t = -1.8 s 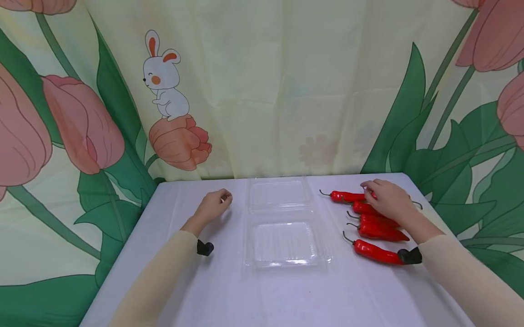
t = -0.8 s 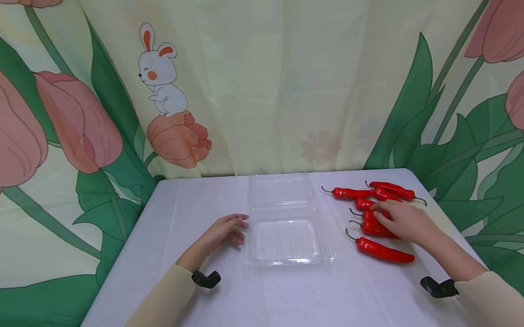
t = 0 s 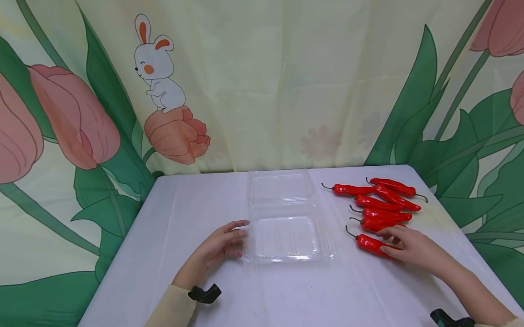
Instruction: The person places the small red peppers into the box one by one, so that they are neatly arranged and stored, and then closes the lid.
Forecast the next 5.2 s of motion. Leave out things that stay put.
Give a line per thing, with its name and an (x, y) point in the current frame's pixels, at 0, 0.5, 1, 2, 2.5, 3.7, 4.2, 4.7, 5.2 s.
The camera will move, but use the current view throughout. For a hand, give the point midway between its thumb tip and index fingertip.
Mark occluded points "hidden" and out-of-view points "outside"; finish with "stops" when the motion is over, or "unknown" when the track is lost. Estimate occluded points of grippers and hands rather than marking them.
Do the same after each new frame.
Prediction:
red chili pepper: (380, 248) (380, 247) (378, 246) (376, 246) (375, 246) (371, 245) (364, 233) (348, 229) (332, 225)
right hand: (383, 247) (378, 250) (376, 250) (374, 249) (373, 250) (369, 241) (361, 228) (348, 224) (332, 221)

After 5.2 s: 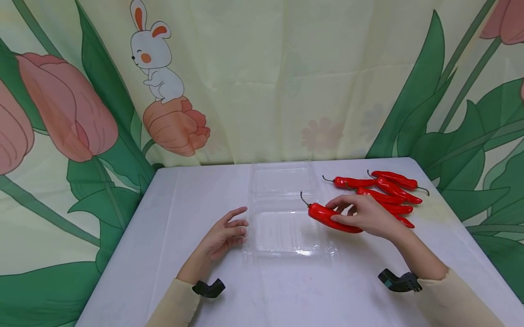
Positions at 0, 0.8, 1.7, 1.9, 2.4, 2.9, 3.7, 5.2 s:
red chili pepper: (333, 219) (309, 221) (299, 234) (299, 236) (298, 241) stops
right hand: (333, 215) (309, 218) (297, 231) (297, 234) (297, 240) (298, 243) (297, 240) (319, 222)

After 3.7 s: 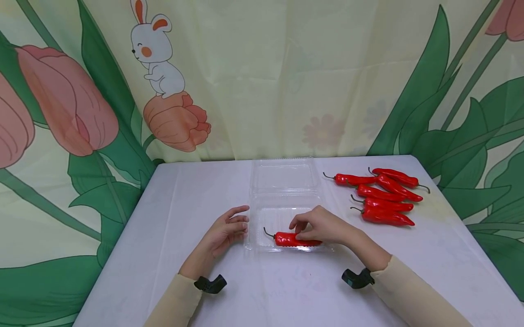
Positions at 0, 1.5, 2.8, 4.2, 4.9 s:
right hand: (297, 237) (319, 219) (352, 213) (386, 216) (401, 221)

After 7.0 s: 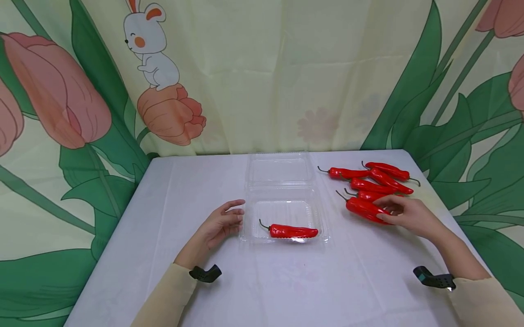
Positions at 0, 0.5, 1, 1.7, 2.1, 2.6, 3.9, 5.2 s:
red chili pepper: (368, 211) (359, 209) (350, 208) (336, 205) (328, 205) (320, 206) (295, 212) (293, 218)
right hand: (380, 213) (371, 210) (361, 209) (348, 206) (340, 205) (331, 206) (304, 211) (301, 218)

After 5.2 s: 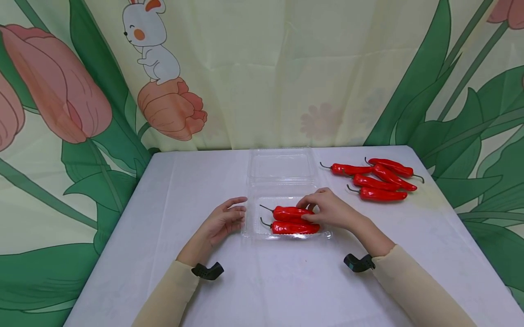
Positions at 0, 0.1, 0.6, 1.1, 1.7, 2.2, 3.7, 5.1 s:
right hand: (303, 215) (303, 215) (303, 215) (303, 213) (300, 214) (299, 216) (324, 203) (385, 197)

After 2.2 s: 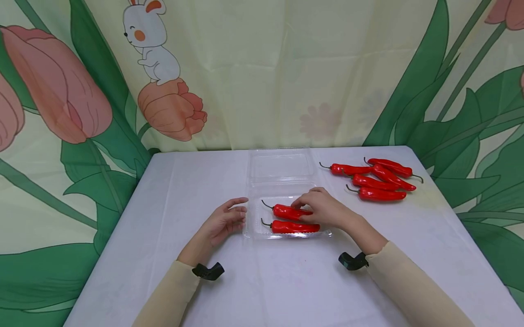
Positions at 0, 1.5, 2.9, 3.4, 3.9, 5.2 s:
right hand: (298, 216) (324, 203) (384, 197) (388, 199) (387, 200) (381, 194)

